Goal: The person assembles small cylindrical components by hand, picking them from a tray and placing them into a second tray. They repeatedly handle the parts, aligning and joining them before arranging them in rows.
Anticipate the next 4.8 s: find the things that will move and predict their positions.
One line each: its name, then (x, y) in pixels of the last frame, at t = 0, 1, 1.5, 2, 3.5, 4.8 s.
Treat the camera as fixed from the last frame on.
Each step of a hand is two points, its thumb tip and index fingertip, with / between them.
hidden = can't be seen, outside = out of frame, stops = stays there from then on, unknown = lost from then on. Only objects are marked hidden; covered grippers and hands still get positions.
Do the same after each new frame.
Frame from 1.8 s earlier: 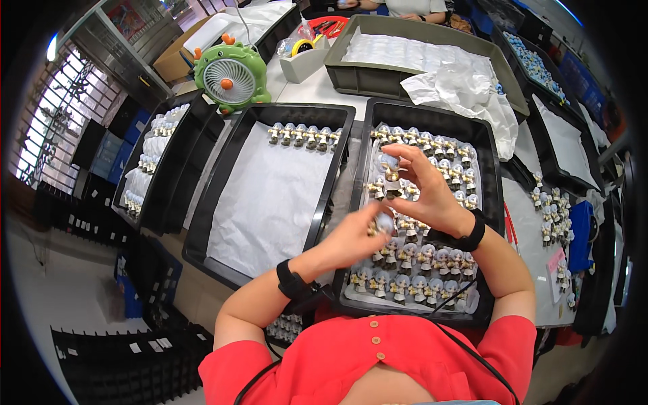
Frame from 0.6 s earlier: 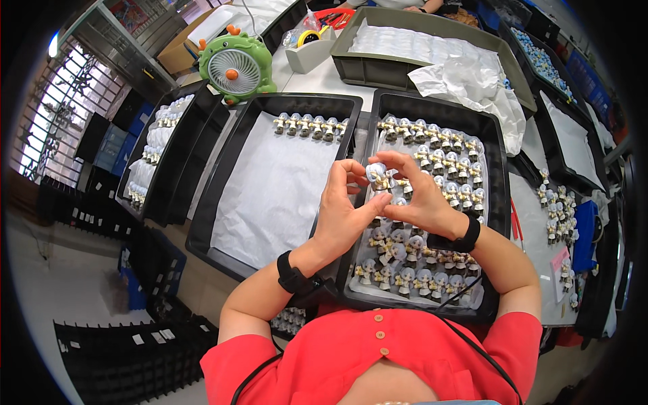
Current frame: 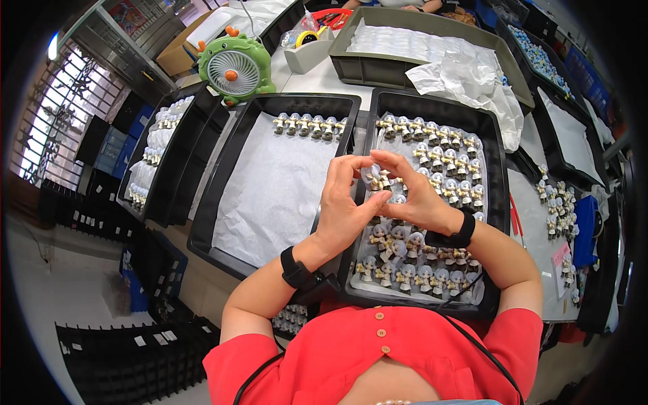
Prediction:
small white-haired figurine: (378, 180) (381, 177) (378, 175) (377, 177) (273, 119) (267, 125)
left hand: (384, 193)/(371, 164) (368, 173)/(389, 166) (368, 173)/(387, 163) (377, 188)/(375, 155) (268, 120)/(267, 118) (300, 260)/(311, 225)
right hand: (375, 212)/(375, 151) (380, 208)/(401, 128) (379, 207)/(395, 130) (386, 192)/(397, 134) (391, 188)/(385, 156) (392, 182)/(386, 169)

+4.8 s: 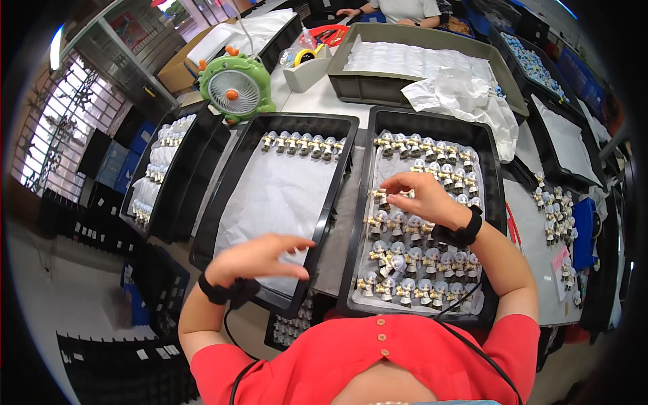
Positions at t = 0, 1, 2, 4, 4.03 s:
small white-haired figurine: (397, 224) (397, 224) (397, 224) (377, 194) (377, 194)
left hand: (303, 277)/(313, 242) (274, 284)/(271, 252) (374, 223)/(383, 195) (377, 203)/(372, 166) (377, 203)/(372, 166)
right hand: (390, 199)/(385, 187) (397, 191)/(392, 178) (401, 232)/(397, 215) (385, 220)/(385, 158) (385, 220)/(386, 157)

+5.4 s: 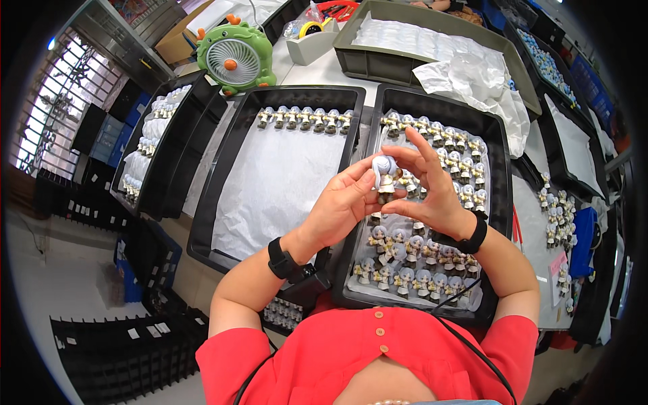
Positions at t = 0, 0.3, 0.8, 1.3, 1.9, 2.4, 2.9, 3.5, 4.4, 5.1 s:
small white-haired figurine: (393, 251) (393, 251) (393, 251) (393, 251) (388, 249) (389, 198) (377, 181) stops
small white-haired figurine: (385, 178) (385, 181) (329, 163) (335, 173) (329, 174) stops
left hand: (370, 168)/(391, 156) (380, 179)/(391, 156) (332, 168)/(321, 157) (340, 174)/(329, 168) (331, 142)/(327, 133) (383, 186)/(391, 172) (371, 185)/(374, 160) (365, 179)/(371, 160) (368, 175)/(384, 161) (365, 170)/(384, 157)
right hand: (386, 211)/(407, 128) (388, 216)/(410, 129) (403, 179)/(420, 113) (397, 216)/(385, 184) (402, 261)/(387, 241) (398, 206)/(378, 166) (392, 203)/(392, 141) (389, 198)/(389, 145) (381, 214)/(392, 141) (382, 212)/(392, 137)

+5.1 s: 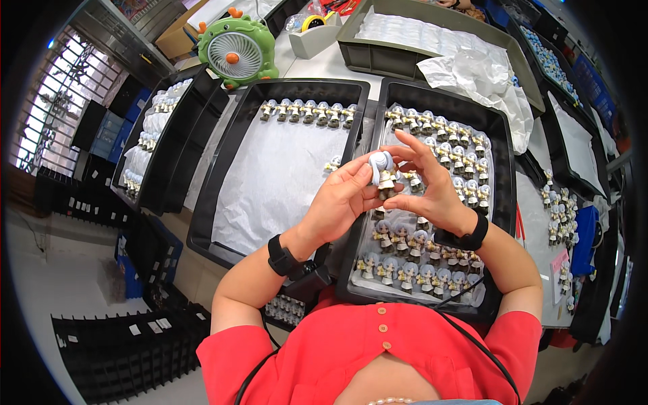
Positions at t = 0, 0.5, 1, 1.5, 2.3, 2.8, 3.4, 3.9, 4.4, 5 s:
small white-haired figurine: (383, 174) (307, 148) (308, 172) (329, 171) stops
small white-haired figurine: (380, 211) (380, 211) (380, 211) (380, 211) (386, 186) (388, 167) (389, 169) (393, 174) (388, 180) (387, 177)
left hand: (371, 163)/(390, 151) (322, 139)/(319, 122) (321, 165)/(313, 155) (317, 159)/(311, 145) (376, 168)/(374, 143) (384, 173)/(388, 142) (381, 169)/(385, 141) (379, 169)/(389, 155) (377, 164)/(401, 161) (372, 158)/(402, 157)
right hand: (387, 206)/(398, 130) (398, 186)/(408, 121) (397, 186)/(398, 133) (392, 221)/(386, 200) (390, 205)/(390, 135) (393, 198)/(410, 125) (387, 198)/(410, 119) (389, 203)/(409, 127) (383, 211)/(404, 129) (385, 213)/(396, 130)

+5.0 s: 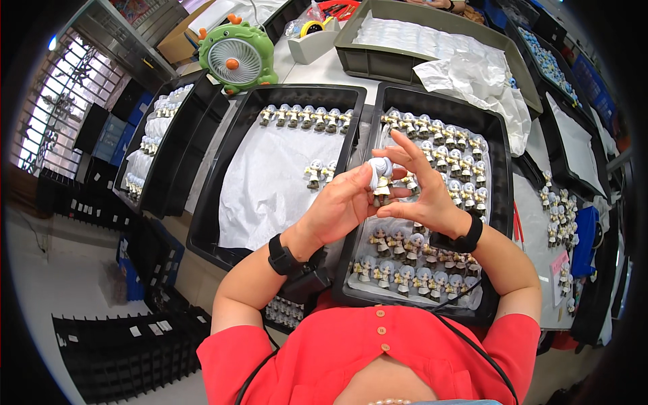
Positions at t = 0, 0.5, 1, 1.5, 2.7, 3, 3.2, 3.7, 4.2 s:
small white-haired figurine: (381, 180) (371, 187) (297, 155) (297, 173) stops
left hand: (366, 162)/(397, 161) (372, 175)/(385, 161) (313, 151)/(305, 148) (303, 172)/(298, 161) (383, 180)/(376, 137) (378, 179)/(377, 144) (374, 174)/(374, 145) (365, 166)/(369, 150) (368, 170)/(372, 160)
right hand: (380, 216)/(391, 134) (383, 215)/(379, 156) (390, 196)/(385, 165) (388, 200)/(382, 177) (388, 197)/(405, 129) stops

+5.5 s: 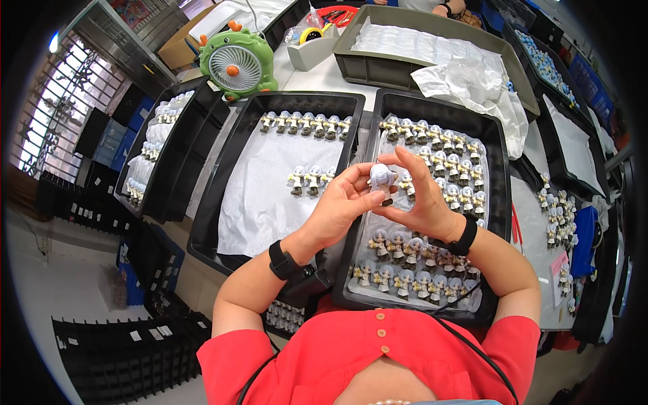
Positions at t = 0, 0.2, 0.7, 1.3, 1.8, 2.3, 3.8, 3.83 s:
small white-haired figurine: (383, 183) (381, 183) (381, 182) (280, 172) stops
small white-haired figurine: (408, 185) (408, 185) (408, 185) (408, 185) (408, 185) (408, 185) (401, 164) (401, 164)
left hand: (383, 192)/(385, 166) (382, 191)/(385, 163) (376, 180)/(386, 167) (289, 172)/(278, 162) (286, 175)/(285, 163) (281, 160)/(276, 147) (293, 210)/(299, 195) (294, 211)/(299, 196)
right hand: (379, 207)/(393, 147) (380, 210)/(395, 144) (385, 210)/(384, 159) (384, 203)/(381, 168) (389, 198)/(380, 168) (417, 187)/(413, 164) (405, 188)/(401, 144) (405, 188)/(401, 144)

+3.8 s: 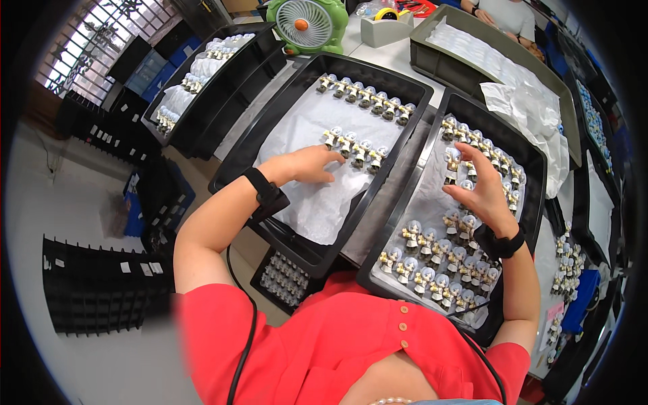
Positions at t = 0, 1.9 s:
small white-haired figurine: (453, 165) (434, 171)
left hand: (331, 179)/(339, 165) (431, 173)/(431, 150)
right hand: (450, 189)/(459, 146) (429, 197)/(444, 151)

